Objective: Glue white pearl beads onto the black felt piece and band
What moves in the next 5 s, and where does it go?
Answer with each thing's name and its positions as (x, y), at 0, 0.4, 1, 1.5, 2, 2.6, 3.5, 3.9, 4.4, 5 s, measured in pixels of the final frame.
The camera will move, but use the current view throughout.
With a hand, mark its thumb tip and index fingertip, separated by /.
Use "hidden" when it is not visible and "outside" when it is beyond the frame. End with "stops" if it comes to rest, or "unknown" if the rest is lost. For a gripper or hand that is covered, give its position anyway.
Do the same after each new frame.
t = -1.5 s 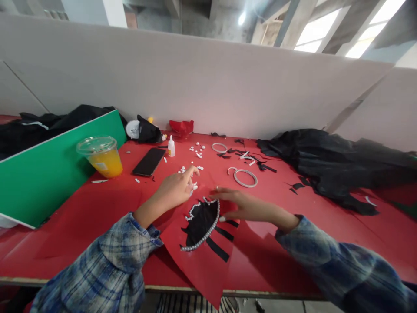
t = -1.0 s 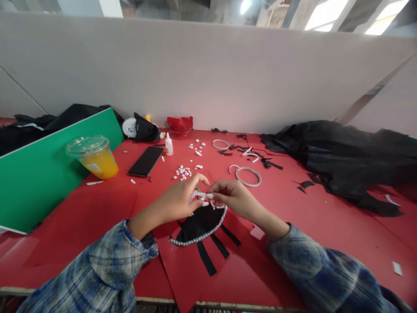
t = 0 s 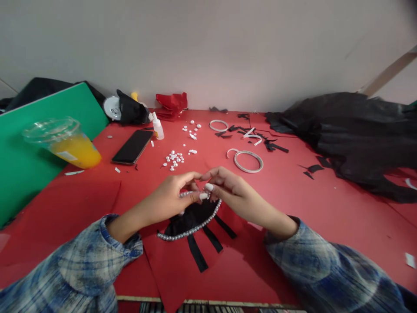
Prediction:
red sheet with pearl-trimmed black felt piece: (194, 223) (194, 223) (194, 223) (187, 218) (191, 210) (194, 212) stops
strip of white pearl beads: (193, 194) (194, 190) (179, 178) (183, 174) (185, 185) (187, 183) (193, 195) (194, 197) (195, 190) (195, 187)
left hand: (206, 196)/(207, 179) (198, 188)/(201, 189) (186, 176)/(192, 172) (182, 173)/(193, 165) (190, 183)/(195, 168) (185, 183)/(200, 166) (190, 197)/(207, 184) (188, 200)/(206, 187) (192, 195)/(205, 180) (194, 188)/(202, 184)
right hand: (209, 186)/(204, 182) (211, 183)/(205, 173) (207, 194)/(194, 187) (204, 192)/(191, 189) (209, 186)/(205, 188) (215, 178)/(210, 182) (199, 199)/(203, 203) (199, 199)/(203, 203) (208, 190)/(207, 193) (204, 188)/(198, 192)

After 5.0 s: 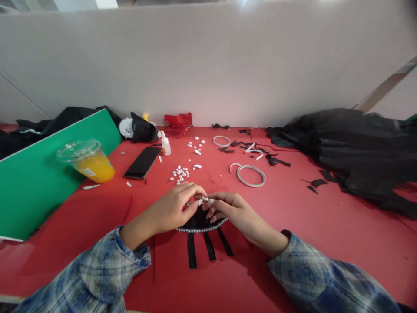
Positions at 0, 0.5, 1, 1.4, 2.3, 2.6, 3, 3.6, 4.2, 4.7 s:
red sheet with pearl-trimmed black felt piece: (199, 224) (199, 224) (199, 224) (194, 224) (197, 240) (199, 241) (199, 241) (199, 241) (205, 229) (207, 230)
strip of white pearl beads: (201, 201) (200, 203) (191, 193) (172, 180) (193, 203) (197, 208) (205, 207) stops
left hand: (200, 202)/(207, 199) (200, 204)/(209, 188) (192, 193)/(197, 191) (178, 180)/(179, 182) (195, 204)/(201, 207) (204, 209)/(200, 209) (208, 204)/(209, 211) (207, 207)/(203, 210) (215, 210)/(210, 214) (209, 208)/(206, 214)
right hand: (209, 203)/(203, 206) (205, 203)/(206, 205) (203, 193)/(202, 194) (212, 213)/(205, 195) (229, 241)/(210, 205) (220, 217)/(210, 197) (217, 210)/(210, 194) (224, 215)/(214, 197) (223, 228)/(218, 204) (223, 228)/(217, 207)

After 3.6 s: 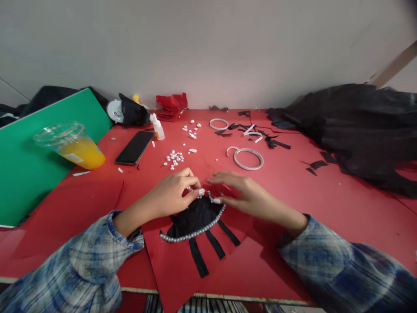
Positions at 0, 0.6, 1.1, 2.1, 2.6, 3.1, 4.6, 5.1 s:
red sheet with pearl-trimmed black felt piece: (194, 223) (198, 212) (198, 213) (197, 209) stops
left hand: (201, 190)/(198, 193) (209, 193)/(205, 198) (204, 191)/(201, 197) (206, 190)/(203, 196) (201, 191)/(199, 195) (195, 196)/(191, 189) (196, 188)/(198, 188) (199, 191)/(198, 189)
right hand: (218, 197)/(208, 180) (217, 210)/(212, 187) (217, 210)/(212, 190) (217, 209)/(210, 192) (216, 208)/(207, 193) (215, 207)/(206, 196) (218, 191)/(207, 182) (211, 189)/(208, 189)

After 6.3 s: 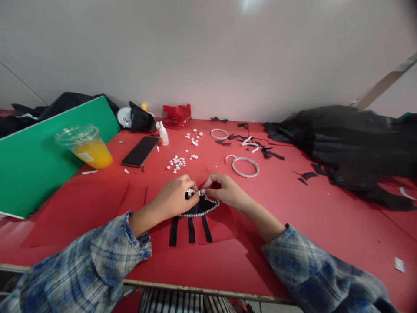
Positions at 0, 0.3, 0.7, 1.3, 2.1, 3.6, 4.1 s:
red sheet with pearl-trimmed black felt piece: (195, 210) (195, 210) (195, 210) (195, 210) (195, 210) (206, 220) (206, 217)
strip of white pearl beads: (194, 192) (192, 193) (195, 194) (193, 192) (194, 199) (191, 184) (198, 188)
left hand: (196, 193)/(194, 196) (196, 195)/(194, 198) (199, 196)/(195, 197) (196, 195)/(196, 195) (193, 198)/(195, 202) (198, 183)/(195, 190) (204, 192)/(199, 195)
right hand: (206, 192)/(206, 191) (208, 194)/(209, 195) (209, 192)/(210, 193) (208, 195)/(210, 195) (210, 191)/(206, 196) (218, 179)/(213, 175) (221, 186)/(212, 189)

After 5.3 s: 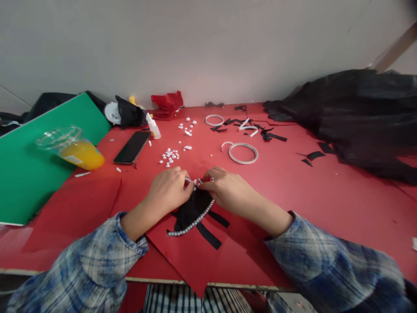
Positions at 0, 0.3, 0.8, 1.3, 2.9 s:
red sheet with pearl-trimmed black felt piece: (193, 213) (193, 213) (193, 213) (193, 213) (208, 206)
strip of white pearl beads: (190, 181) (191, 183) (193, 183) (182, 176) (189, 178)
left hand: (191, 181)/(185, 184) (187, 180)/(184, 182) (190, 179)/(187, 181) (185, 183)/(185, 170) (187, 176)/(191, 177)
right hand: (211, 187)/(201, 191) (210, 188)/(201, 193) (210, 187)/(201, 193) (212, 188)/(197, 191) (202, 180)/(199, 177)

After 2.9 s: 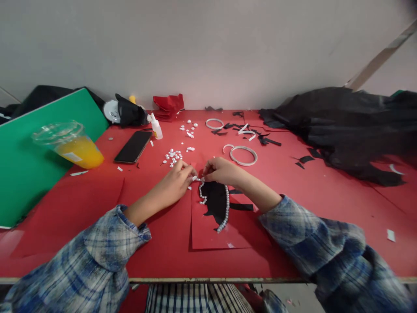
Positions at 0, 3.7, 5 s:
red sheet with pearl-trimmed black felt piece: (217, 204) (208, 203) (208, 203)
strip of white pearl beads: (195, 178) (180, 163) (196, 177)
left hand: (193, 176)/(197, 177) (187, 163)/(186, 161) (205, 192)/(208, 167)
right hand: (207, 180)/(204, 177) (241, 197)/(214, 189) (211, 171)/(213, 169)

